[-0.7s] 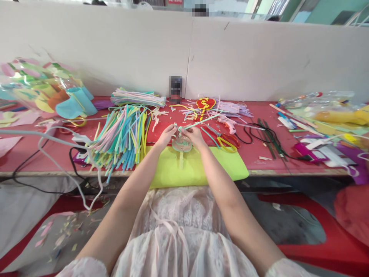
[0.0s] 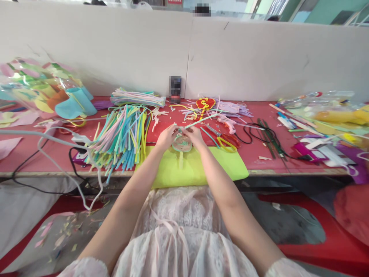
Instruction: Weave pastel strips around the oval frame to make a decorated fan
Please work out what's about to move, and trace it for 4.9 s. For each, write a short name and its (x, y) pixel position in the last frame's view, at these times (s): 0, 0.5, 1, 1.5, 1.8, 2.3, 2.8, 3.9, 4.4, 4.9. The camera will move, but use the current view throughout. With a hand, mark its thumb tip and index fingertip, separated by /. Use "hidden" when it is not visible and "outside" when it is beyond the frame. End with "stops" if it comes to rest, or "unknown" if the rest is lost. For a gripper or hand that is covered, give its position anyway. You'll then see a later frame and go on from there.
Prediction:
mint green pipe cleaner: (198, 122) (199, 120) (198, 119) (195, 118) (194, 114) (194, 114) (193, 114) (192, 115) (187, 112) (182, 105)

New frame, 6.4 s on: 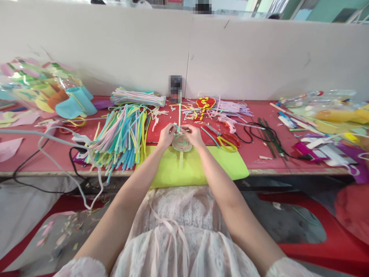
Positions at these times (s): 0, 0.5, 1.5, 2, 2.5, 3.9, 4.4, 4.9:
mint green pipe cleaner: (179, 110) (175, 110) (174, 109) (170, 109) (179, 111) (186, 106) (195, 111) (191, 111)

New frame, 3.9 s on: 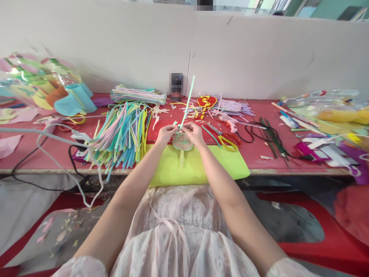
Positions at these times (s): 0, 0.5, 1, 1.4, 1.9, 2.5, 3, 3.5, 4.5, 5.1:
mint green pipe cleaner: (187, 104) (196, 110) (192, 109) (169, 103) (165, 109) (168, 107) (170, 107) (169, 108) (170, 108) (175, 107)

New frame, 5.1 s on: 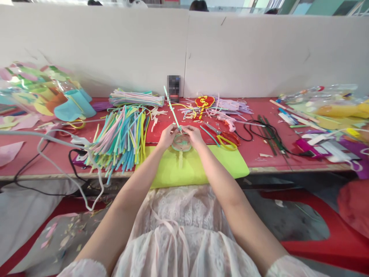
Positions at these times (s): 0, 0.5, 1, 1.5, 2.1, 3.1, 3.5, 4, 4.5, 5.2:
mint green pipe cleaner: (172, 109) (175, 105) (179, 102) (175, 102) (177, 108) (173, 109) (171, 110) (172, 109) (173, 106) (180, 109)

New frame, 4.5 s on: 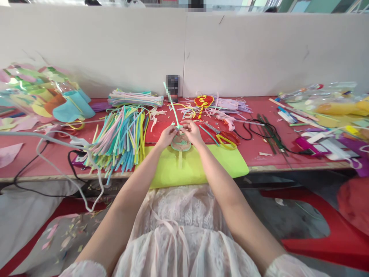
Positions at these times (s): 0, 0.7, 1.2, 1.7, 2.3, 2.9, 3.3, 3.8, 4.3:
mint green pipe cleaner: (172, 105) (179, 109) (172, 109) (160, 114) (160, 114) (157, 116) (162, 110) stops
right hand: (181, 128)/(183, 123) (180, 131)/(181, 124) (179, 131)/(181, 124) (179, 132)/(180, 124) (179, 131)/(180, 131) stops

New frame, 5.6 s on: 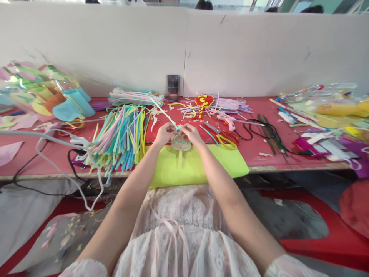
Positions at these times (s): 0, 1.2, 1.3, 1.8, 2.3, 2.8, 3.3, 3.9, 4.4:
mint green pipe cleaner: (164, 112) (165, 112) (163, 110) (166, 109) (172, 105) (171, 106) (179, 107) (162, 109) (159, 115)
right hand: (182, 126)/(181, 131) (180, 130)/(181, 130) (180, 131)/(180, 130) (178, 135)/(179, 133) (179, 132)/(179, 132) (179, 132)/(178, 131) (179, 132)/(177, 132) (179, 132)/(180, 132) (181, 130)/(180, 130)

